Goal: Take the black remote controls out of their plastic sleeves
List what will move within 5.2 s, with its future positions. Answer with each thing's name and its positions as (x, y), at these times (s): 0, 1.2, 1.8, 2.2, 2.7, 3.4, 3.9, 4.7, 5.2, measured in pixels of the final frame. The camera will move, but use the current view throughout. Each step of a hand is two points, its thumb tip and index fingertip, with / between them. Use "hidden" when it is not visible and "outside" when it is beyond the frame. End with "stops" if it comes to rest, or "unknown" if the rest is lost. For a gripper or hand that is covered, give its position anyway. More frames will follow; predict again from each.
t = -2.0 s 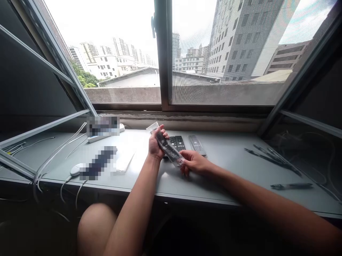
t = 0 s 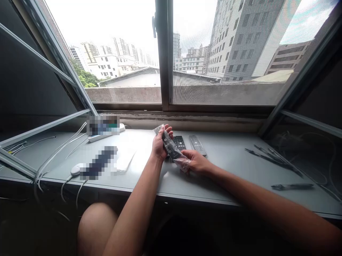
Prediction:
black remote control: (171, 146) (169, 143) (175, 145) (176, 148) (179, 153) (182, 151) (183, 149) (177, 140) (177, 140)
clear plastic sleeve: (172, 148) (171, 147) (175, 146) (175, 145) (180, 150) (183, 147) (184, 145) (176, 136) (176, 138)
left hand: (163, 127)/(166, 126) (161, 128)/(165, 125) (169, 128)/(175, 127) (175, 130)/(180, 132) (183, 135)/(192, 137) (186, 136)/(193, 142) (185, 137)/(194, 144) (177, 131)/(181, 129) (179, 133)/(183, 133)
right hand: (175, 160)/(178, 162) (183, 147)/(175, 156) (178, 157)/(175, 169) (177, 167)/(173, 174) (180, 167)/(177, 172) (183, 159)/(180, 164) (185, 156)/(186, 164) (185, 148)/(183, 139) (184, 147)/(187, 134)

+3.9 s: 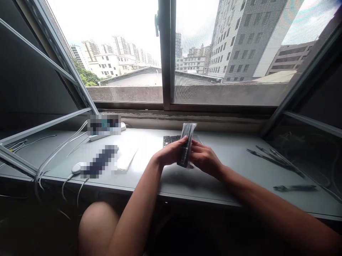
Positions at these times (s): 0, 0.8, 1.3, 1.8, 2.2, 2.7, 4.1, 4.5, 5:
black remote control: (185, 149) (178, 139) (179, 140) (183, 137) (188, 136) (190, 142) stops
clear plastic sleeve: (186, 145) (177, 136) (177, 137) (182, 135) (187, 134) (189, 140) stops
left hand: (187, 137)/(195, 144) (178, 130)/(182, 129) (180, 133)/(185, 132) (182, 135)/(180, 131) (179, 132)/(177, 129) (179, 133)/(177, 132) (184, 148)/(184, 145) (182, 146)/(183, 146) (162, 136)/(159, 137)
right hand: (186, 156)/(187, 164) (186, 147)/(185, 138) (185, 147)/(188, 134) (188, 144)/(188, 135) (193, 139)/(193, 133) (194, 143)/(192, 144) (191, 149)/(190, 150) (189, 151)/(187, 150) (186, 154)/(185, 152)

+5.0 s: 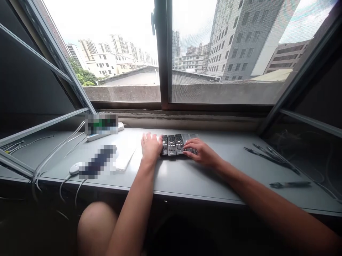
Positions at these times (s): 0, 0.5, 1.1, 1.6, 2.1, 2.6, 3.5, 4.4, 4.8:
clear plastic sleeve: (124, 157) (124, 157) (124, 157) (129, 146) (181, 125) (165, 129) (174, 138) (170, 124) (168, 127)
left hand: (161, 136)/(157, 137) (148, 140)/(144, 141) (148, 139)/(141, 142) (149, 136)/(139, 128) (176, 133)/(168, 117) (164, 129)/(163, 121) (176, 132)/(178, 133) (167, 122)/(168, 124) (164, 123)/(164, 126)
right hand: (184, 153)/(183, 151) (184, 153)/(183, 152) (185, 151)/(184, 152) (185, 150)/(184, 151) (184, 151)/(178, 145) (180, 153)/(174, 149) (189, 146)/(184, 145) (186, 127)/(179, 126) (189, 133)/(184, 127)

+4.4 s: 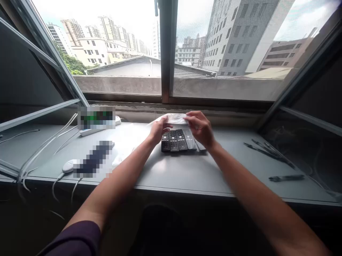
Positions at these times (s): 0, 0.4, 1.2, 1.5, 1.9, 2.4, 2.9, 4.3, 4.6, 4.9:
clear plastic sleeve: (177, 119) (175, 121) (177, 123) (175, 123) (168, 123) (167, 124) (163, 125) (166, 122) stops
left hand: (169, 116)/(169, 119) (165, 118)/(165, 121) (168, 118)/(167, 122) (162, 116)/(164, 120) (156, 116)/(158, 119) (152, 118)/(153, 120) (146, 118)/(148, 119) (156, 111)/(163, 117) (169, 116)/(171, 119) (171, 120)/(171, 120)
right hand: (189, 122)/(183, 121) (192, 128)/(188, 123) (185, 134)/(182, 127) (184, 136)/(180, 133) (180, 141)/(175, 128) (179, 140)/(176, 127) (178, 144)/(174, 129) (180, 142)/(178, 124) (180, 141)/(178, 122) (178, 141)/(174, 127)

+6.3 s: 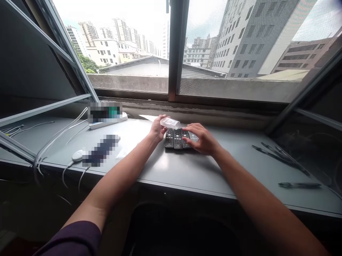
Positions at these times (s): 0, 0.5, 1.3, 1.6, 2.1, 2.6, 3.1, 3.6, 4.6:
black remote control: (186, 139) (186, 140) (196, 125) (193, 124) (190, 125) (197, 123) (194, 125) (198, 126) (194, 128)
right hand: (184, 139)/(180, 130) (186, 153)/(181, 140) (200, 118)/(196, 123) (192, 127)/(196, 119) (190, 134)/(188, 127) (198, 121)/(193, 120) (196, 122)/(190, 124) (200, 120)/(191, 121) (193, 126)/(189, 124)

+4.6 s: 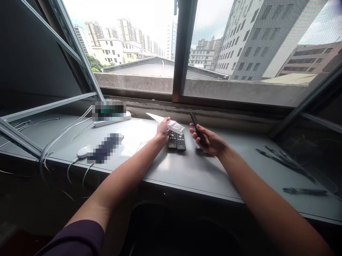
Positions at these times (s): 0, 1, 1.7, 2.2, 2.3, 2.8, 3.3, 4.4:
clear plastic sleeve: (167, 122) (167, 122) (166, 122) (166, 122) (166, 122) (167, 123) (165, 120) (162, 110)
black remote control: (198, 129) (199, 132) (196, 130) (195, 133) (194, 135) (196, 130) (191, 130) (183, 128)
left hand: (170, 118)/(170, 120) (170, 118)/(170, 119) (170, 118)/(170, 119) (170, 118)/(170, 119) (170, 118)/(170, 119) (167, 117)/(168, 118) (160, 113)/(162, 114) (177, 114)/(176, 114)
right hand: (197, 127)/(193, 125) (200, 127)/(193, 127) (196, 128)/(195, 127) (189, 135)/(190, 130) (188, 137)/(189, 132) (189, 133)/(188, 128) (192, 128)/(191, 133) (188, 132)/(188, 136)

